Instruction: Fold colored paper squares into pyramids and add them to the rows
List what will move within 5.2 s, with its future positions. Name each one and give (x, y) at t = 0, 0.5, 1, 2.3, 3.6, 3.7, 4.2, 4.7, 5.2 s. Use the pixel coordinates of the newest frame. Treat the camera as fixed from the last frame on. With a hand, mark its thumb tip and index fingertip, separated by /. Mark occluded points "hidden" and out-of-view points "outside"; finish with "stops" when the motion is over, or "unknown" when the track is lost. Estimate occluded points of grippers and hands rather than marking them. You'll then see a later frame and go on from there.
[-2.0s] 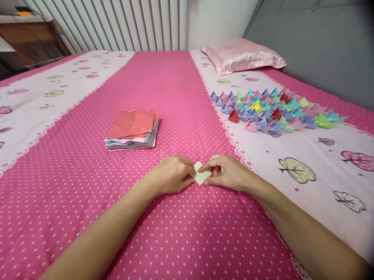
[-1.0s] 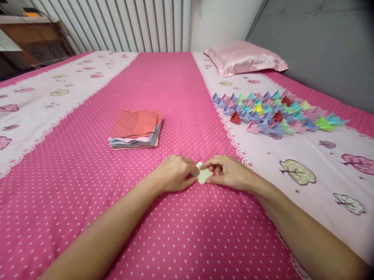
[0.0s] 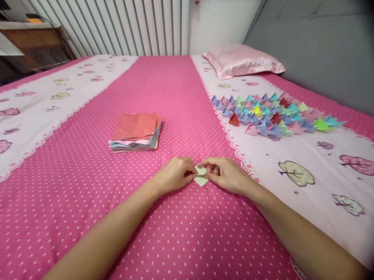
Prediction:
pale green folded paper: (201, 176) (201, 175) (199, 175) (200, 176) (201, 176) (200, 176) (199, 163) (199, 164) (202, 166)
left hand: (194, 174)/(198, 177) (191, 175)/(192, 177) (191, 171)/(188, 176) (190, 172)/(195, 171) (182, 175)/(195, 171) (182, 176)/(196, 171) (191, 172)/(198, 166) (203, 170)/(201, 164) (200, 163)/(198, 160)
right hand: (206, 174)/(197, 168) (203, 173)/(199, 177) (202, 171)/(207, 180) (202, 170)/(201, 169) (216, 175)/(197, 169) (217, 176)/(197, 171) (207, 165)/(200, 165) (203, 165)/(200, 158) (206, 163)/(201, 158)

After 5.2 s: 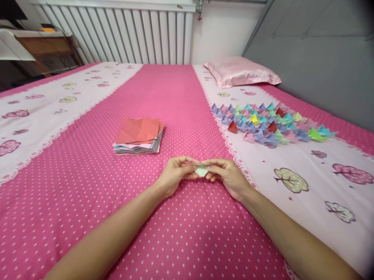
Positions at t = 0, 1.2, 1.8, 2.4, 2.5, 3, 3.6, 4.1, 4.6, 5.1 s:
pale green folded paper: (202, 170) (202, 169) (203, 170) (204, 168) (204, 168) (205, 170) (204, 172) (201, 161) (201, 168) (204, 170)
left hand: (200, 167)/(199, 165) (204, 171)/(203, 171) (203, 170)/(201, 172) (202, 167)/(206, 167) (201, 167)/(206, 167) (198, 172)/(202, 174) (193, 172)/(204, 171) (202, 164)/(205, 166) (201, 165)/(202, 170) (204, 168)/(206, 174)
right hand: (206, 167)/(201, 163) (208, 170)/(205, 171) (212, 169)/(204, 166) (209, 165)/(206, 167) (211, 165)/(208, 167) (205, 171)/(203, 173) (207, 170)/(206, 172) (205, 170)/(203, 164) (203, 173)/(201, 167) (204, 171)/(201, 159)

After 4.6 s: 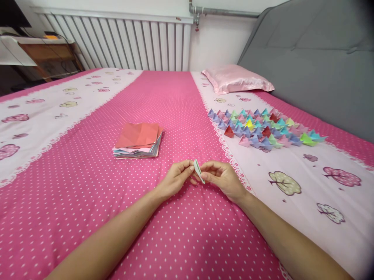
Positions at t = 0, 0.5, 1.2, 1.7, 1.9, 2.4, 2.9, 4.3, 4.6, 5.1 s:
left hand: (199, 168)/(200, 174) (201, 171)/(204, 177) (205, 174)/(206, 159) (206, 174)/(204, 157) (206, 177)/(204, 172) (208, 179)/(203, 186) (210, 181)/(202, 185) (200, 173)/(203, 171) stops
right hand: (201, 177)/(199, 170) (202, 174)/(198, 162) (205, 171)/(196, 168) (201, 172)/(198, 163) (202, 170)/(202, 159) (203, 170)/(206, 174) (205, 165)/(210, 176) (203, 172)/(201, 171) (204, 172)/(202, 172) (204, 175)/(202, 176)

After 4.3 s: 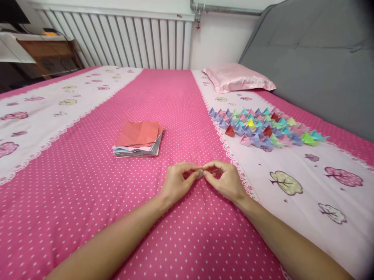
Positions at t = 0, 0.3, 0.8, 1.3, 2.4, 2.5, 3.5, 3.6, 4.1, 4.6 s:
left hand: (201, 172)/(204, 170) (201, 173)/(204, 171) (199, 174)/(202, 172) (195, 173)/(198, 173) (192, 175)/(197, 171) (194, 177)/(198, 171) (197, 179)/(199, 180) (198, 180)/(199, 180) (196, 180)/(198, 178) (197, 179)/(195, 180)
right hand: (204, 171)/(201, 170) (204, 171)/(203, 171) (204, 174)/(203, 175) (205, 174)/(204, 176) (207, 176)/(199, 174) (206, 177)/(199, 175) (208, 180)/(208, 183) (208, 182)/(205, 181) (203, 180)/(198, 178) (203, 178)/(202, 181)

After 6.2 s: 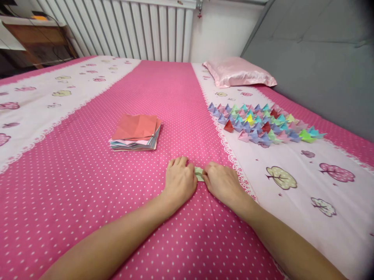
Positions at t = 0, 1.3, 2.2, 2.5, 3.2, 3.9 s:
pale green folded paper: (199, 173) (258, 148) (314, 138) (242, 131) (230, 132) hidden
left hand: (193, 173)/(192, 173) (186, 154)/(186, 154) (189, 155)/(186, 152) (188, 156)/(186, 154) (187, 157)/(186, 155) (182, 157)/(184, 158)
right hand: (207, 173)/(208, 178) (283, 156)/(270, 153) (341, 146)/(328, 142) (257, 135)/(250, 133) (244, 136)/(238, 128) (211, 122)/(209, 116)

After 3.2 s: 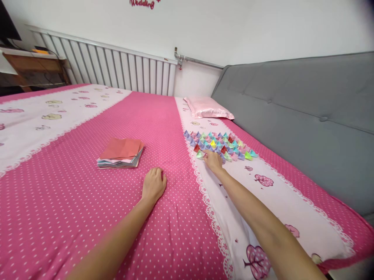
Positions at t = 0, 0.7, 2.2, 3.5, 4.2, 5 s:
red paper square: (121, 148) (121, 148) (122, 148) (170, 178) (172, 175) (168, 186)
left hand: (164, 174)/(163, 172) (160, 174)/(162, 175) (155, 177)/(160, 176) (168, 173)/(168, 164) (158, 167)/(155, 172) (157, 173)/(160, 175)
right hand: (206, 157)/(204, 152) (178, 149)/(177, 145) (135, 146)/(134, 144) (167, 170)/(171, 162) (185, 161)/(185, 156) (180, 168)/(178, 164)

